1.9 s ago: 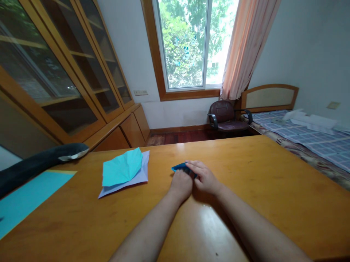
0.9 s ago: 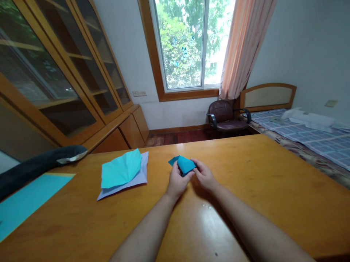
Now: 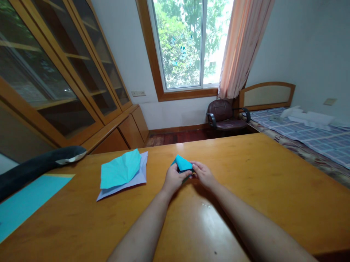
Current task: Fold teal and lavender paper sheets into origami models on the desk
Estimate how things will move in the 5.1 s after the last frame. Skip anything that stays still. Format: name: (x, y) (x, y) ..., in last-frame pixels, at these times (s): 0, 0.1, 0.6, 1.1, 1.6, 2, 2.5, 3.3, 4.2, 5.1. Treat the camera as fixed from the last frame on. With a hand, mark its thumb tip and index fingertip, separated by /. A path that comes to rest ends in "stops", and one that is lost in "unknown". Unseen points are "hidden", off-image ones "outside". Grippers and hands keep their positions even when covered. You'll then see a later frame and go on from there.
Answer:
left hand: (192, 171)/(187, 168) (192, 171)/(186, 166) (183, 163)/(181, 164) (181, 163)/(179, 158) (180, 163)/(181, 159) (183, 164)/(186, 166) (182, 163)/(184, 165) (186, 167)/(186, 164) (186, 167)/(184, 161) (189, 168)/(189, 165)
right hand: (192, 165)/(188, 165) (191, 166)/(187, 165) (190, 166)/(188, 166) (190, 167)/(187, 165) (190, 167)/(186, 164) (189, 168)/(186, 164) (189, 168)/(185, 166) (196, 161)/(193, 160) (191, 168)/(188, 162) (188, 172)/(185, 165)

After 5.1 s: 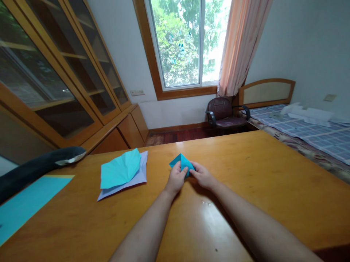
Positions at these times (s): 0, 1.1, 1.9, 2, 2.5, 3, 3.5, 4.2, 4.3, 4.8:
small folded teal origami paper: (183, 163) (191, 156) (186, 158) (186, 158) (186, 159) (190, 162) (190, 163) (184, 163) stops
left hand: (189, 167)/(189, 164) (187, 164)/(185, 162) (184, 163)/(184, 163) (184, 163)/(184, 164) (184, 163)/(186, 167) (189, 166)/(187, 168) (185, 166)/(183, 166) (186, 174)/(186, 168) stops
right hand: (188, 171)/(185, 163) (197, 159)/(194, 158) (191, 165)/(187, 165) (191, 165)/(187, 166) (191, 165)/(188, 166) (194, 164)/(191, 164) (195, 163)/(195, 159) (188, 177)/(184, 168) (188, 177)/(184, 168) (189, 176)/(186, 167)

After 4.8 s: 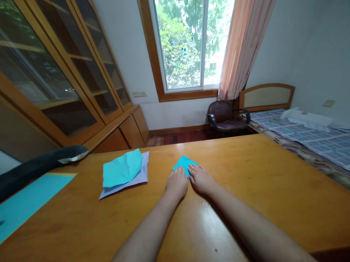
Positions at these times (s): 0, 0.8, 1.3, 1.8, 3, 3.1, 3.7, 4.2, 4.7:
small folded teal origami paper: (185, 165) (183, 166) (185, 163) (182, 165) (183, 182) (183, 184) (185, 191) (186, 184) (189, 177)
left hand: (187, 176)/(184, 169) (186, 171)/(185, 170) (186, 167)/(185, 164) (187, 166)/(186, 168) (182, 172)/(177, 167) (183, 175)/(179, 166) (189, 176)/(185, 173) (185, 169)/(182, 168) (184, 167)/(180, 167)
right hand: (190, 177)/(187, 168) (195, 168)/(195, 161) (192, 166)/(191, 171) (191, 168)/(187, 172) (188, 175)/(192, 183) (188, 177)/(193, 184) (187, 178)/(196, 183) (190, 172)/(195, 177) (192, 169)/(194, 171)

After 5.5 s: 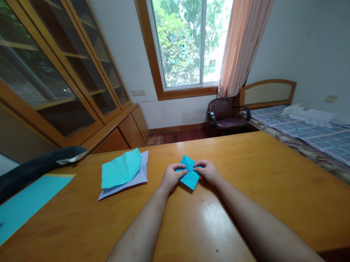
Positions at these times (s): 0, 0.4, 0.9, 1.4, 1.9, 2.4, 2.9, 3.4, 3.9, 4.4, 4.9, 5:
left hand: (188, 171)/(185, 167) (186, 171)/(187, 171) (186, 172)/(189, 174) (188, 171)/(189, 166) (188, 168)/(188, 162) (187, 180)/(187, 168) (179, 174)/(179, 165) (181, 172)/(183, 170) (179, 165)/(180, 166) (189, 183)/(187, 167) (186, 174)/(188, 164) (186, 173)/(187, 164)
right hand: (193, 169)/(194, 167) (193, 170)/(191, 171) (190, 176)/(187, 170) (188, 180)/(186, 166) (188, 180)/(186, 166) (189, 180)/(187, 167) (192, 175)/(187, 166) (195, 171)/(191, 170) (194, 164)/(193, 161) (198, 160)/(196, 160) (196, 169)/(193, 161) (194, 170)/(192, 161)

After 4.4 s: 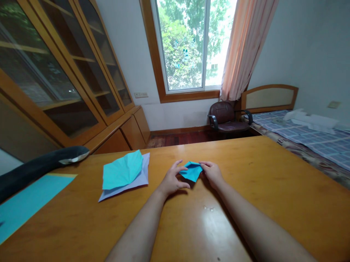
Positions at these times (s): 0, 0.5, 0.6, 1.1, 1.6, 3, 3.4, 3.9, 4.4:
small folded teal origami paper: (191, 171) (190, 171) (189, 171) (190, 171) (189, 170) (187, 167) (188, 169) (183, 164) (184, 165)
left hand: (190, 187)/(188, 171) (188, 177)/(189, 167) (187, 176)/(189, 167) (187, 176)/(189, 171) (187, 175)/(190, 172) (189, 176)/(192, 171) (189, 176)/(190, 177) (184, 169)/(184, 167) (190, 171)/(187, 167)
right hand: (200, 164)/(197, 164) (198, 173)/(194, 164) (195, 173)/(194, 165) (194, 176)/(192, 170) (194, 171)/(193, 175) (191, 173)/(194, 176) (193, 174)/(192, 173) (193, 171)/(190, 162) (193, 170)/(188, 163)

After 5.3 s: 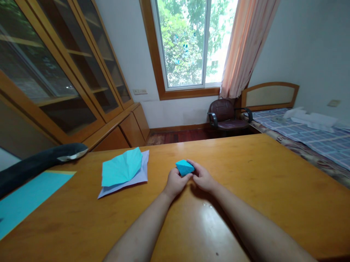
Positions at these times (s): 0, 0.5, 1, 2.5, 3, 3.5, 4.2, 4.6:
small folded teal origami paper: (185, 167) (184, 169) (185, 168) (187, 169) (196, 179) (196, 179) (190, 168) (189, 170)
left hand: (192, 174)/(191, 174) (191, 175)/(190, 174) (190, 174)/(189, 170) (188, 167)/(189, 169) (193, 174)/(194, 181) (192, 173)/(191, 181) (186, 167)/(185, 175) (186, 166)/(185, 174)

